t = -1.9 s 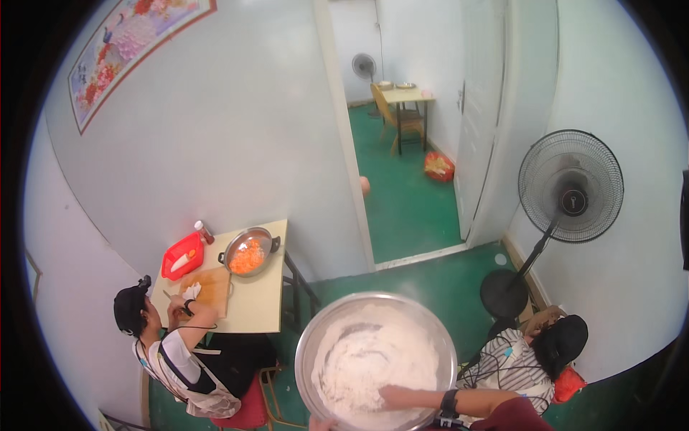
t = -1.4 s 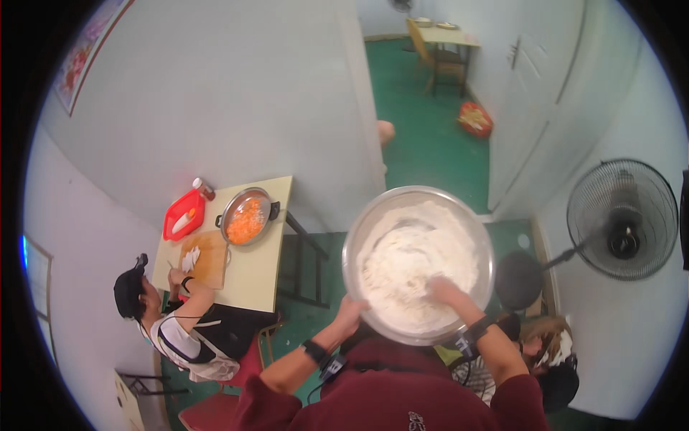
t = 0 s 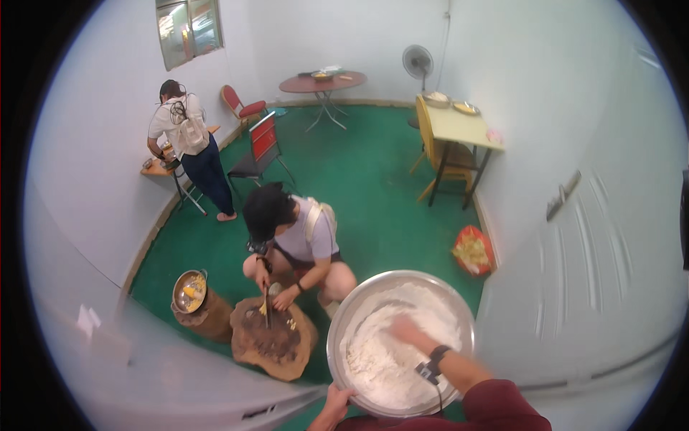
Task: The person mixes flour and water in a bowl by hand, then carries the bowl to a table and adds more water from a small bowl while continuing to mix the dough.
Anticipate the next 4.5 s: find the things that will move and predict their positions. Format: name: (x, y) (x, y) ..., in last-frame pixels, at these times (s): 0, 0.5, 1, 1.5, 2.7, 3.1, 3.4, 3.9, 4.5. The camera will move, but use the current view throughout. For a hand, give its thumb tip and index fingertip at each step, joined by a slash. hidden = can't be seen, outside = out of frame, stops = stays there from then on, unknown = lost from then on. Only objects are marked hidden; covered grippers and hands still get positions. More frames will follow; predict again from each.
large steel mixing bowl of flour: (401, 344) (416, 248) (415, 194) (386, 155) (341, 118) (321, 103) (306, 100) (275, 102) (233, 113)
left hand: (357, 390)/(354, 376) (382, 291)/(376, 287) (383, 220)/(379, 219) (368, 175)/(362, 176) (336, 129)/(330, 137) (315, 116)/(311, 121) (304, 111)/(300, 115) (278, 110)/(274, 115) (242, 119)/(238, 123)
right hand: (384, 331)/(391, 326) (412, 292)/(411, 283) (424, 216)/(427, 213) (398, 169)/(395, 168) (349, 69)/(341, 71) (336, 106)/(335, 107) (321, 108)/(319, 107) (294, 114)/(290, 115) (239, 115)/(237, 118)

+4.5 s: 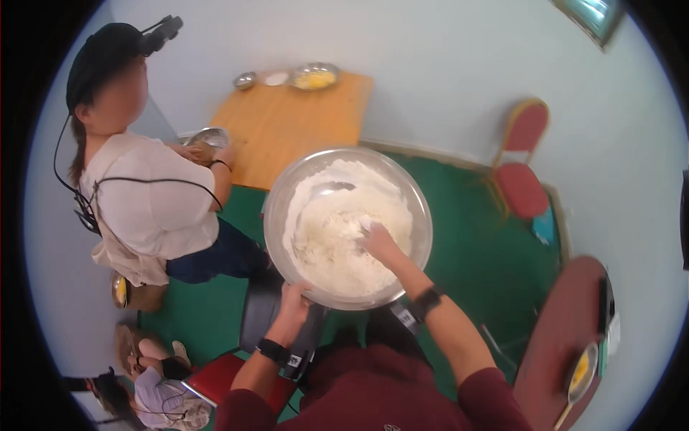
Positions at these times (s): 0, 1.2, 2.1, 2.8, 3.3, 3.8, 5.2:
large steel mixing bowl of flour: (348, 228) (317, 201) stops
left hand: (307, 287)/(308, 271) (300, 233)/(289, 219) (299, 184)/(307, 186) (302, 208)/(305, 212) (297, 199)/(304, 209) (322, 210)/(322, 204) (306, 219)/(311, 215)
right hand: (357, 245)/(360, 234) (346, 229)/(346, 219) (337, 235)/(337, 227) (329, 230)/(332, 219) (338, 232)/(342, 222) (347, 225)/(347, 222) (325, 216)/(328, 207)

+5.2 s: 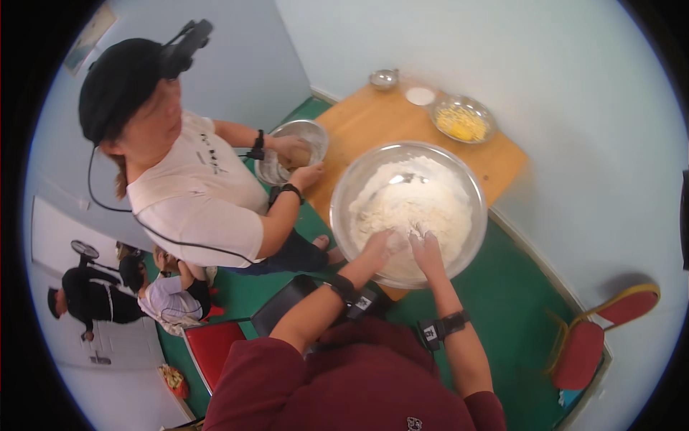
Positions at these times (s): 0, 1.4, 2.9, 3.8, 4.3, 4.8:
left hand: (391, 228)/(398, 226) (368, 254)/(376, 245) (391, 238)/(388, 221) (446, 261)/(451, 241) (427, 257)/(431, 245) (418, 245)/(421, 230)
right hand: (411, 237)/(418, 228) (435, 202)/(420, 205) (405, 259)/(410, 251) (444, 231)/(434, 231) (436, 224)/(429, 224) (446, 222)/(435, 218)

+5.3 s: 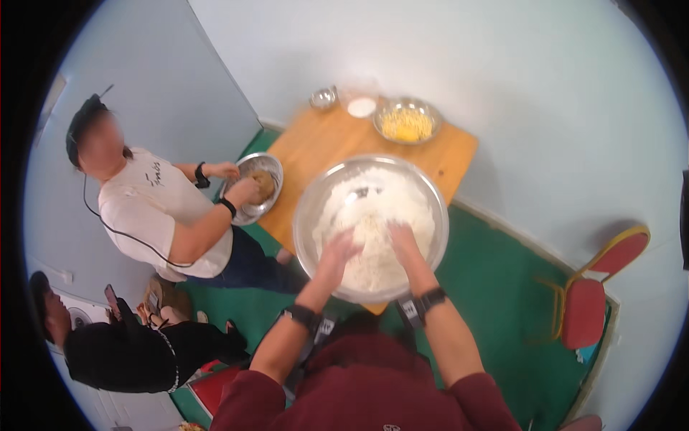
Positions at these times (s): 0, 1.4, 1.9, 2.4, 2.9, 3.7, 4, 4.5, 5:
large steel mixing bowl of flour: (370, 228) (400, 261) (329, 219) (347, 243) (371, 247) (346, 248) (344, 239) (336, 255) (346, 257)
left hand: (348, 241)/(352, 229) (315, 275)/(323, 268) (247, 202)/(261, 201) (280, 190)/(299, 189) (317, 202)/(330, 202) (284, 205)/(297, 205) (278, 209)/(288, 206) (281, 222)/(293, 209) (289, 224)/(296, 209)
right hand: (388, 222)/(387, 222) (452, 245)/(468, 251) (299, 182)/(310, 183) (287, 237)/(300, 229) (299, 252)/(316, 255) (339, 234)/(344, 233) (342, 247)/(361, 245) (306, 286)/(312, 276) (351, 277)/(365, 272)

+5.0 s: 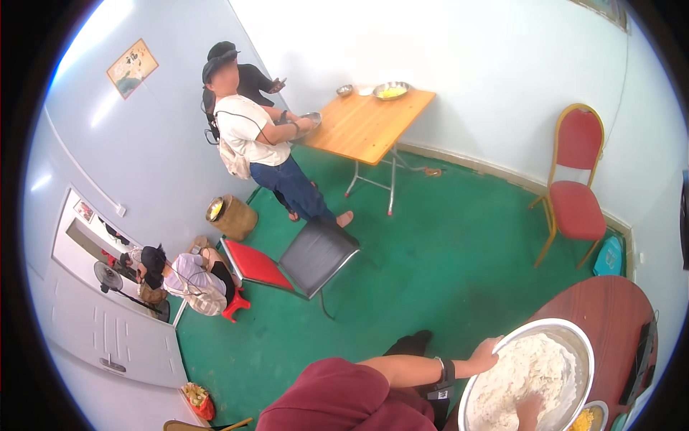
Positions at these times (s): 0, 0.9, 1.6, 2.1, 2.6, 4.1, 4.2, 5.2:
right hand: (518, 398)/(530, 393) (499, 369)/(507, 361) (465, 401)/(482, 386) (502, 386)/(510, 386) (557, 380)/(563, 380) (542, 364)/(546, 364) (543, 371)/(546, 372) (509, 404)/(517, 399)

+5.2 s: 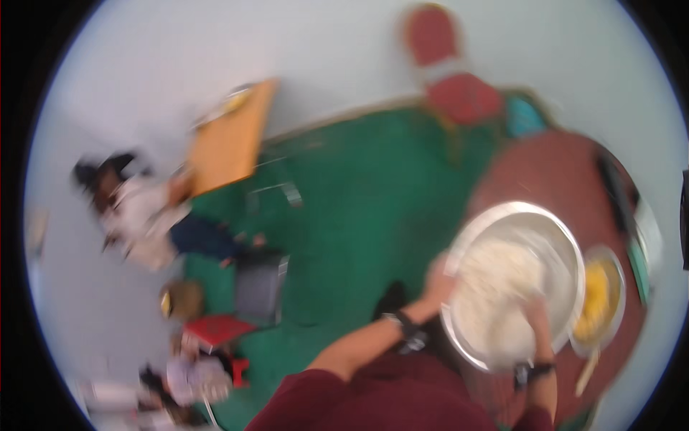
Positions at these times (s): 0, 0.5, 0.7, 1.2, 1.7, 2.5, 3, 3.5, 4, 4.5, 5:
large steel mixing bowl of flour: (512, 287) (512, 287) (515, 282) (519, 284) (517, 284) (519, 285) (517, 284) (514, 287) (515, 297) stops
left hand: (461, 277)/(457, 262) (473, 268)/(464, 249) (462, 260)/(455, 245) (461, 267)/(458, 251) (475, 244)/(475, 224) (471, 243)/(473, 230) (476, 244)/(475, 227) (472, 238)/(470, 224) (477, 244)/(479, 230) (478, 249)/(480, 236) (470, 246)/(473, 233)
right hand: (512, 307)/(517, 298) (512, 258)/(519, 256) (485, 292)/(498, 289) (480, 296)/(486, 291) (520, 301)/(524, 302) (490, 273)/(497, 278) (532, 286)/(536, 292) (480, 264)/(493, 261) (482, 293)/(500, 286) (483, 308)/(497, 302) (484, 304)/(499, 296)

